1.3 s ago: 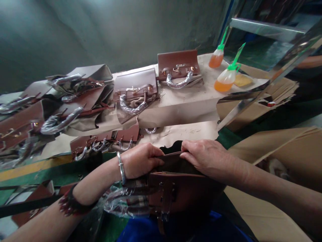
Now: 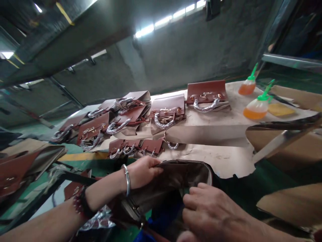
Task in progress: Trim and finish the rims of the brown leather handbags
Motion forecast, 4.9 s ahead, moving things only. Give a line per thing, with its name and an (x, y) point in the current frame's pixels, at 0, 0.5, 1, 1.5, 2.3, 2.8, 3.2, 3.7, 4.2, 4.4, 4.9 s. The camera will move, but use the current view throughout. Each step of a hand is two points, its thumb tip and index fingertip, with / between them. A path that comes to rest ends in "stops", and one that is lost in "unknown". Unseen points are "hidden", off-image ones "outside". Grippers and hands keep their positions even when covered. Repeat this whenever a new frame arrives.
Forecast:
brown leather handbag: (164, 198) (182, 205) (178, 193) (174, 191) (175, 191) (180, 194) (183, 193) (186, 196) (184, 188) (183, 189) (197, 198)
left hand: (166, 173)/(165, 178) (187, 178)/(185, 183) (187, 172)/(185, 177) (184, 170)/(181, 175) (192, 172)/(192, 175) (191, 168)/(195, 169) (196, 168)/(197, 170) (196, 162)/(199, 160) (194, 156)/(194, 159) (192, 156)/(191, 160) (190, 161)/(190, 164)
right hand: (176, 226)/(191, 223) (209, 182)/(216, 187) (196, 167)/(195, 158) (188, 165)/(192, 164) (189, 163)/(191, 166) (197, 164)/(199, 165) (196, 160)/(200, 166) (206, 163)/(204, 163) (203, 164)/(202, 152) (210, 164)/(202, 160) (210, 163)/(203, 160)

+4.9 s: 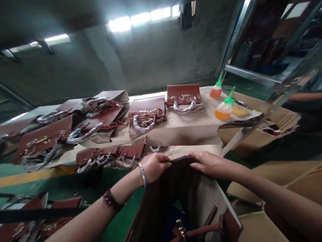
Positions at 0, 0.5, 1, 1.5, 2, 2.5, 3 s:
brown leather handbag: (181, 205) (175, 199) (176, 205) (176, 198) (177, 200) (180, 199) (184, 199)
left hand: (173, 166)/(173, 169) (174, 163)/(173, 166) (177, 162)/(177, 165) (176, 159)/(176, 163) (177, 160)/(175, 163) (177, 159)/(175, 162) (180, 159)/(177, 163)
right hand: (192, 165)/(185, 162) (184, 155)/(184, 156) (186, 156)/(184, 157) (184, 157)/(181, 157) (180, 160)/(182, 162) (184, 161)/(184, 163) (191, 162)/(190, 161)

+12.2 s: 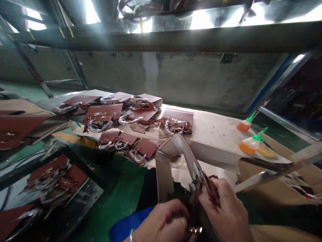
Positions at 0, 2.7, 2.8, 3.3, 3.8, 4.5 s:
brown leather handbag: (184, 188) (198, 180) (200, 180) (207, 188) (208, 201) (202, 198)
left hand: (188, 222)/(191, 224) (217, 181)/(215, 186) (211, 178)/(208, 182) (205, 178)/(208, 182) (205, 180)/(202, 182) (202, 175)/(199, 177)
right hand: (208, 188)/(208, 190) (217, 189)/(207, 182) (216, 189)/(208, 182) (215, 192)/(215, 197) (219, 198)/(214, 204) (213, 190)/(210, 198)

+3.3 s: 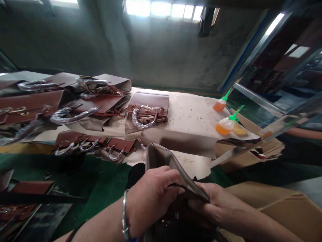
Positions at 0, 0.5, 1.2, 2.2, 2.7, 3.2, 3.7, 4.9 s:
brown leather handbag: (179, 202) (180, 219) (174, 211) (175, 196) (177, 209) (180, 210) (180, 195) (168, 198)
left hand: (177, 189)/(179, 195) (178, 186)/(175, 188) (175, 176)/(172, 179) (171, 172)/(169, 171) (177, 172)/(179, 163) (179, 172)/(178, 168) (175, 168)/(175, 166) (163, 170)/(163, 167)
right hand: (189, 204)/(189, 209) (194, 212)/(188, 216) (188, 196)/(185, 205) (193, 194)/(188, 205) (194, 196)/(192, 207) (195, 194)/(191, 203) (191, 184)/(188, 191) (177, 182)/(184, 196)

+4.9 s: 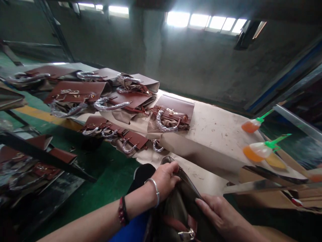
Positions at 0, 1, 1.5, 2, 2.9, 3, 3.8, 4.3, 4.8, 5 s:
brown leather handbag: (181, 212) (188, 229) (184, 217) (181, 199) (170, 201) (172, 198) (179, 204) (186, 206) stops
left hand: (179, 180)/(180, 176) (188, 180)/(186, 176) (184, 175)/(183, 174) (162, 190)/(161, 158) (160, 180)/(164, 178) (166, 179)/(167, 181) (183, 179)/(180, 181) (185, 170)/(186, 172) (187, 169)/(186, 169) (186, 169)/(185, 168)
right hand: (194, 199)/(199, 217) (200, 200)/(206, 216) (191, 191)/(192, 196) (199, 175)/(195, 181) (189, 199)/(186, 207) (189, 198)/(185, 206) (192, 192)/(187, 196) (195, 192)/(188, 192) (196, 189)/(192, 194) (198, 187)/(193, 194)

